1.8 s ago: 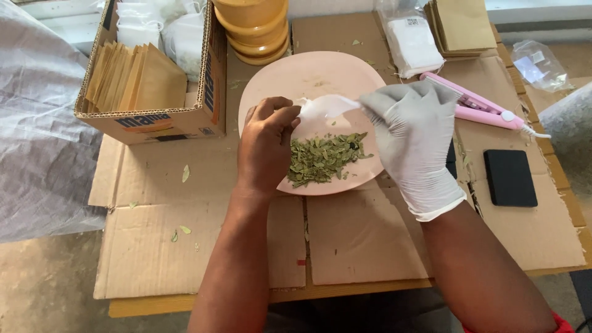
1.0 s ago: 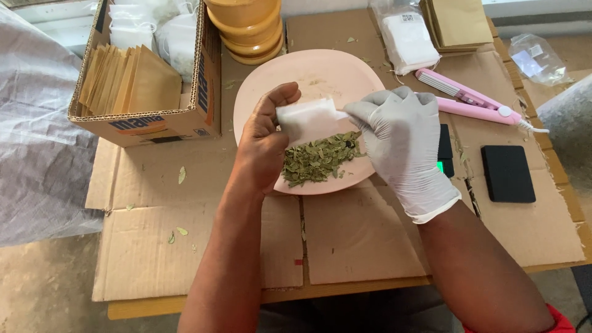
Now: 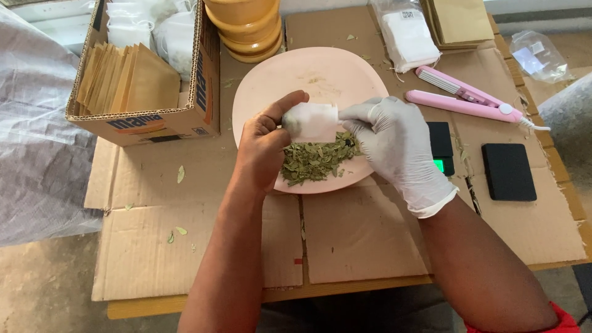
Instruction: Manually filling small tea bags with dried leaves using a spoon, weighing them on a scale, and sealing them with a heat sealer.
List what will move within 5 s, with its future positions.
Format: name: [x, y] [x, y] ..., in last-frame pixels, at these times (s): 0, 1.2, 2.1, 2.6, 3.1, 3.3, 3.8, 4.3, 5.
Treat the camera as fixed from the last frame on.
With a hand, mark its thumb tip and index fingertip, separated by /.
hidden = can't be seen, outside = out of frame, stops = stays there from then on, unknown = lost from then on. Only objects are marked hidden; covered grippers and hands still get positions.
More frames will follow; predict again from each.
small white tea bag: [310, 122] [299, 113] [297, 110] [306, 112] [295, 107] [292, 106] [270, 91] [288, 92] [329, 106]
white plastic spoon: [340, 120] [346, 112] [345, 112] [337, 115] [347, 109] [349, 107] [350, 108] [345, 136] [345, 136]
left hand: [293, 136]/[302, 96] [279, 119]/[281, 84] [273, 122]/[276, 83] [286, 129]/[285, 83] [276, 127]/[274, 81] [274, 128]/[272, 81] [257, 120]/[244, 73] [280, 115]/[254, 77] [316, 112]/[320, 92]
right hand: [344, 120]/[340, 122] [350, 113]/[346, 108] [348, 113]/[344, 110] [343, 116]/[337, 113] [353, 110]/[349, 104] [355, 108]/[353, 102] [361, 110]/[354, 104] [333, 115]/[327, 105] [349, 100]/[349, 99]

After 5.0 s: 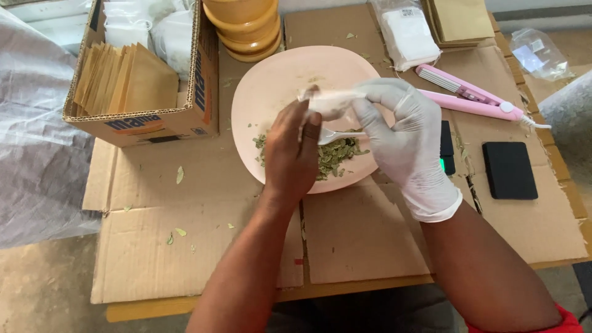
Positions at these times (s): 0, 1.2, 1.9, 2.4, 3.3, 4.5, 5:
small white tea bag: [329, 104] [342, 106] [439, 95] [443, 127] [436, 128] stops
left hand: [316, 111]/[320, 90] [316, 120]/[314, 98] [321, 126]/[319, 103] [323, 131]/[322, 105] stops
right hand: [350, 98]/[350, 97] [362, 97]/[359, 90] [477, 85]/[467, 84] [468, 114]/[458, 121] [477, 103]/[476, 93] stops

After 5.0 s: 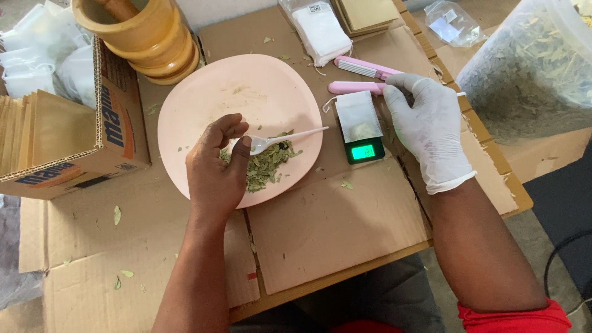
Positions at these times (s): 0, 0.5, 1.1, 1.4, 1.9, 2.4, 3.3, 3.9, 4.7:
small white tea bag: [358, 117] [358, 117] [358, 117] [357, 115] [354, 114] [341, 101] [361, 116] stops
left hand: [245, 140]/[240, 118] [245, 140]/[240, 118] [246, 141]/[241, 118] [248, 140]/[242, 117] [248, 140]/[241, 118] [257, 142]/[252, 119] stops
right hand: [386, 87]/[384, 80] [386, 86]/[384, 80] [386, 86]/[383, 80] [371, 97]/[371, 81] [370, 91]/[370, 63] [357, 85]/[370, 52] [379, 94]/[381, 68] [389, 84]/[392, 62] [391, 83]/[394, 61]

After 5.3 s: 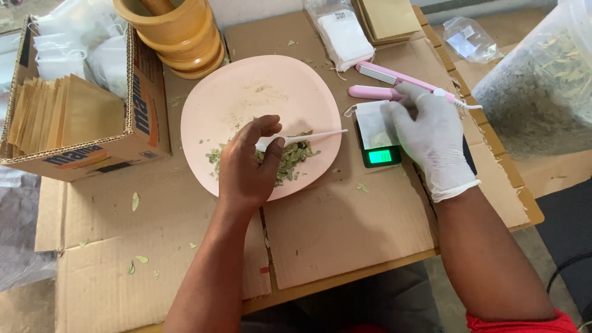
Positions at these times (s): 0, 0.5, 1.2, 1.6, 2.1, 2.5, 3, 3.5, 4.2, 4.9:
small white tea bag: [375, 125] [373, 126] [288, 115] [254, 117] [265, 118] [231, 113] [238, 115] [235, 115] [252, 123] [260, 130]
white plastic spoon: [299, 138] [299, 138] [299, 138] [299, 138] [299, 138] [299, 138] [290, 136] [300, 103] [285, 118] [289, 126]
left hand: [278, 139]/[275, 118] [277, 140]/[273, 117] [287, 140]/[281, 114] [249, 125]/[256, 118] [269, 131]/[268, 119] [231, 119]/[236, 121] [231, 122]/[232, 143] [232, 126]/[225, 141] [237, 128]/[239, 107] [236, 148]/[243, 102]
right hand: [388, 106]/[391, 90] [385, 106]/[383, 90] [312, 108]/[308, 75] [269, 125]/[275, 99] [279, 119]/[277, 106] [294, 138]/[293, 125] [296, 136]/[303, 135] [320, 113]/[315, 106] [294, 118]/[292, 120] [295, 126]/[289, 126]

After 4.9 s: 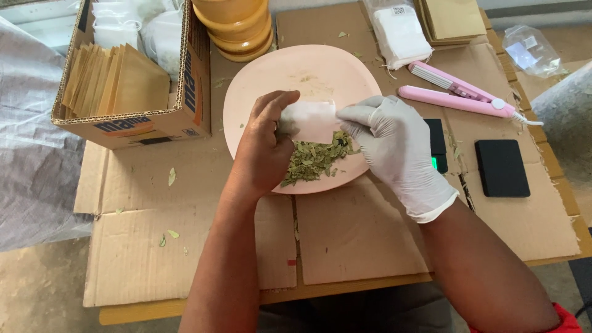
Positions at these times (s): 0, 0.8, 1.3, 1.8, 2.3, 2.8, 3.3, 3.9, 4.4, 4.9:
small white tea bag: [308, 121] [305, 123] [304, 126] [304, 127] [303, 127] [307, 126] [310, 126] [309, 121] [308, 104] [311, 107]
white plastic spoon: [338, 120] [336, 120] [334, 123] [331, 121] [334, 120] [334, 120] [336, 120] [337, 119] [346, 107] [348, 107]
left hand: [279, 137]/[295, 90] [285, 126]/[291, 93] [283, 125]/[289, 91] [280, 115]/[292, 101] [277, 121]/[290, 104] [284, 119]/[296, 98] [282, 113]/[298, 95] [283, 111]/[295, 88] [282, 119]/[287, 89] [293, 127]/[295, 91]
right hand: [343, 121]/[338, 121] [343, 119]/[336, 118] [335, 121]/[330, 119] [334, 121]/[329, 117] [332, 123]/[330, 116] [334, 122]/[332, 115] [337, 120]/[333, 114] [338, 120]/[334, 114] [355, 108]/[346, 105] [357, 112]/[347, 107]

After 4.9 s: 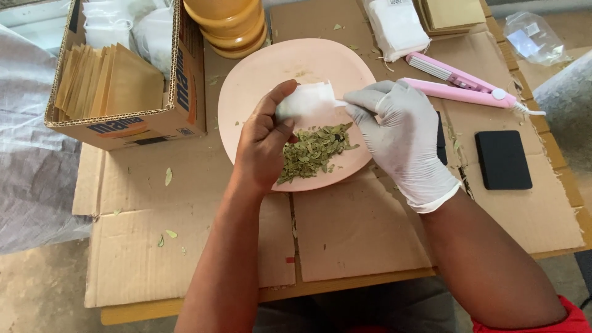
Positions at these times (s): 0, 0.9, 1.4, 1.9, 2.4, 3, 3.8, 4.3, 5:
small white tea bag: [306, 103] [306, 109] [300, 104] [300, 106] [307, 110] [276, 100] [286, 91] [327, 103] [352, 94]
white plastic spoon: [341, 103] [335, 110] [337, 105] [337, 107] [338, 110] [337, 102] [334, 138] stops
left hand: [288, 124]/[290, 87] [286, 135]/[288, 84] [283, 138]/[281, 80] [281, 137]/[282, 79] [291, 142]/[292, 81] [258, 121]/[254, 73] [284, 112]/[259, 82] [305, 112]/[298, 90] [309, 112]/[309, 102]
right hand: [352, 107]/[342, 102] [342, 110]/[333, 108] [341, 104]/[337, 98] [343, 110]/[341, 102] [339, 112]/[334, 105] [348, 104]/[347, 93] [315, 128]/[321, 104] [347, 97]/[346, 97] [378, 84]/[374, 78]

